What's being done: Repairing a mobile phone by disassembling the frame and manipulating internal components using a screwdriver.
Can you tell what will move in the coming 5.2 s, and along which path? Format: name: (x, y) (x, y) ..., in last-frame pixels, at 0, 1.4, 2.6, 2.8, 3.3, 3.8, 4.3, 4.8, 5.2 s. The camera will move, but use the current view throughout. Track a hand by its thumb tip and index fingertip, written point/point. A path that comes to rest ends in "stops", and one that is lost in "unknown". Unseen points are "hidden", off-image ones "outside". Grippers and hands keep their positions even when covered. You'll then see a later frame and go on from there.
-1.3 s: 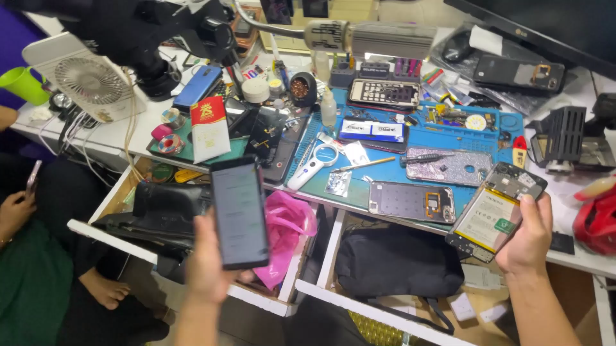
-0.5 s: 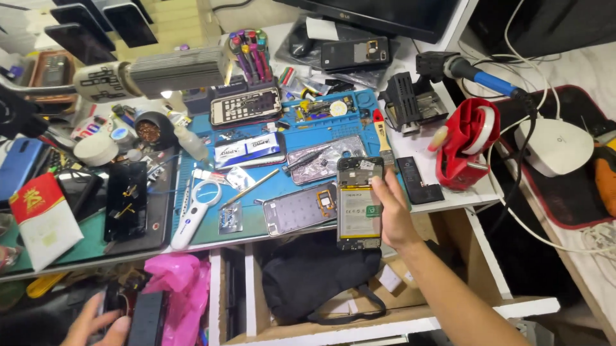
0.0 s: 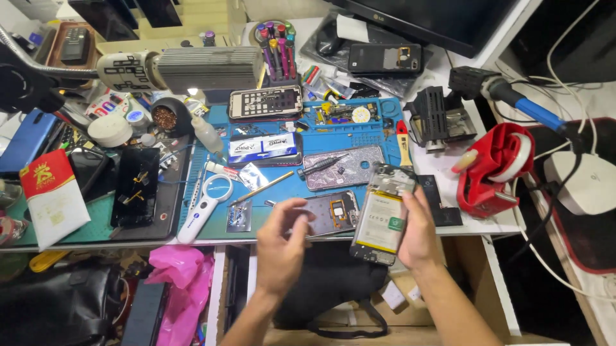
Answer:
opened phone with exposed yellow-edged battery: (383, 214) (383, 215) (358, 234) (358, 235) (359, 235) (359, 236) (358, 235) stops
dark precision screwdriver: (321, 165) (291, 185) (302, 211) (314, 222) (323, 226) (322, 224) (315, 223) (313, 200) (316, 200)
left hand: (304, 217)/(308, 205) (286, 190)/(289, 186) (300, 210)/(304, 206) (322, 229)/(287, 205) (329, 235)/(310, 215) (325, 233)/(313, 212) (317, 230)/(299, 212) (314, 214)/(306, 203) (317, 213)/(310, 202)
right hand: (404, 192)/(392, 187) (395, 204)/(381, 195) (360, 217)/(355, 231) (365, 215)/(361, 235) (366, 217)/(362, 237) (361, 219)/(359, 236) (385, 207)/(353, 231) (361, 234)/(351, 238) (358, 233)/(352, 239)

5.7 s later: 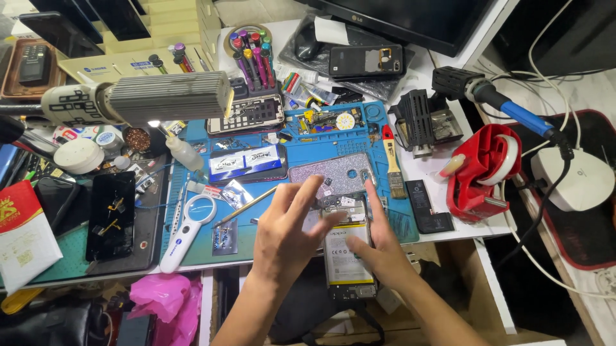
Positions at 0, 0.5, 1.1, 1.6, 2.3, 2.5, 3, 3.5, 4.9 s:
opened phone with exposed yellow-edged battery: (347, 248) (346, 246) (344, 247) (344, 247) (345, 247) (345, 248) (347, 247) (350, 241) (380, 223)
dark precision screwdriver: (314, 203) (316, 193) (312, 191) (317, 191) (315, 190) (316, 195) (316, 192) (317, 187) (276, 181)
left hand: (343, 212)/(321, 180) (324, 198)/(329, 172) (328, 191)/(318, 166) (319, 204)/(334, 172) (327, 190)/(317, 164) (317, 205)/(327, 175) (327, 192)/(324, 165) (329, 189)/(324, 163) (285, 187)/(279, 164)
right hand: (347, 237)/(371, 181) (344, 234)/(358, 187) (341, 236)/(356, 188) (343, 237)/(359, 188) (342, 236)/(364, 187) (343, 236)/(363, 187) (346, 235)/(361, 187) (351, 230)/(370, 184) (386, 213)/(389, 192)

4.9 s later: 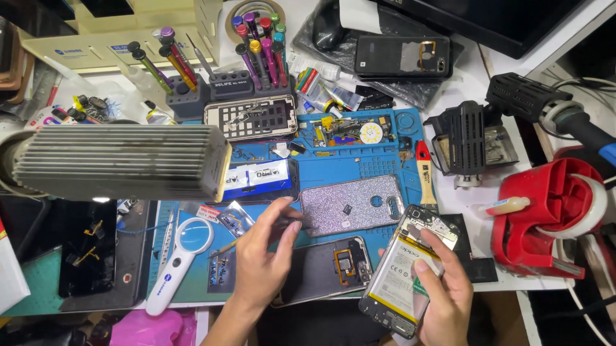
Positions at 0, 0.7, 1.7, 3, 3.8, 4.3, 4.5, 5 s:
opened phone with exposed yellow-edged battery: (409, 271) (414, 269) (425, 272) (414, 282) (393, 283) (386, 292) (387, 300) (389, 297)
dark precision screwdriver: (285, 220) (287, 288) (289, 281) (289, 288) (285, 290) (294, 313) (306, 314) (343, 318)
left hand: (296, 226)/(290, 199) (291, 292)/(282, 290) (263, 303)/(291, 266) (263, 300)/(302, 264) (255, 307)/(289, 262) (286, 326)/(315, 260) (322, 328)/(360, 269) (349, 327)/(352, 258)
right hand: (419, 262)/(422, 231) (422, 262)/(422, 235) (426, 264)/(430, 235) (414, 274)/(409, 248) (401, 282)/(401, 299) (389, 285)/(377, 285) (385, 290)/(369, 278) (387, 283)/(381, 287)

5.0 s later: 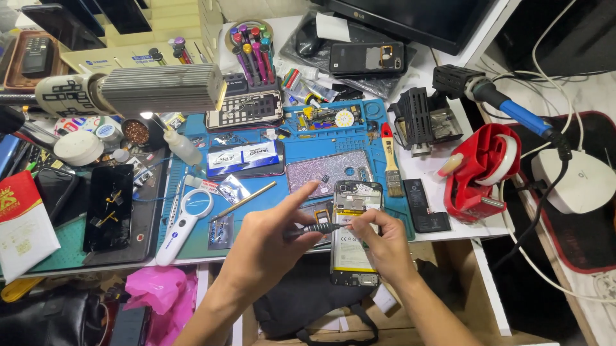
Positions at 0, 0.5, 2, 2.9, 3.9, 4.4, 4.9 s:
opened phone with exposed yellow-edged battery: (356, 234) (350, 243) (346, 244) stops
dark precision screwdriver: (313, 230) (306, 228) (291, 224) (299, 218) (303, 228) (312, 231) (339, 229)
left hand: (319, 241)/(317, 182) (313, 236)/(283, 213) (296, 233)/(276, 211) (304, 226)/(289, 213) (304, 239)/(292, 227) (313, 243)/(304, 231) (340, 239)/(338, 224)
right hand: (354, 221)/(351, 228) (363, 221)/(355, 241) (383, 212)/(339, 241) (343, 240)/(344, 256) (347, 232)/(380, 177) stops

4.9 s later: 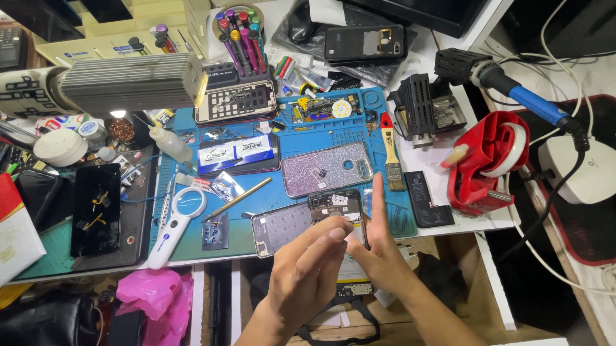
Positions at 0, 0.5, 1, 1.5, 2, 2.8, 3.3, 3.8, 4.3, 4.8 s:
dark precision screwdriver: (337, 235) (332, 217) (334, 213) hidden hidden (355, 186) (355, 190) (348, 188) (360, 200) (355, 191)
left hand: (338, 245)/(335, 232) (334, 228)/(324, 218) (336, 223)/(327, 212) (336, 219)/(358, 206) (362, 179)/(397, 161) (362, 199)/(371, 166) (357, 202)/(374, 177) (344, 200)/(359, 173) (349, 204)/(368, 186) (352, 201)/(364, 179)
right hand: (345, 236)/(380, 176) (338, 239)/(366, 178) (338, 238)/(348, 185) (338, 235)/(346, 185) (342, 233)/(349, 193) (340, 230)/(342, 199) (339, 230)/(350, 186) (339, 230)/(350, 189) (340, 232)/(356, 195) (345, 227)/(359, 190)

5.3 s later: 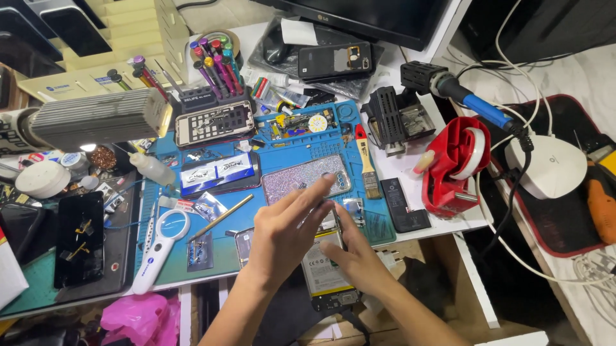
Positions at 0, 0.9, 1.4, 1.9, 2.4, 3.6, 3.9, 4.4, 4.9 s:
dark precision screwdriver: (321, 202) hidden hidden (316, 199) (314, 200) (310, 229) (309, 227) (319, 232) (329, 227)
left hand: (331, 206)/(329, 177) (329, 224)/(340, 193) (330, 207)/(337, 180) (333, 195)/(321, 166) (324, 208)/(321, 171) (324, 230)/(306, 214) (324, 227)/(303, 215) (334, 228)/(319, 199) (338, 231)/(329, 205)

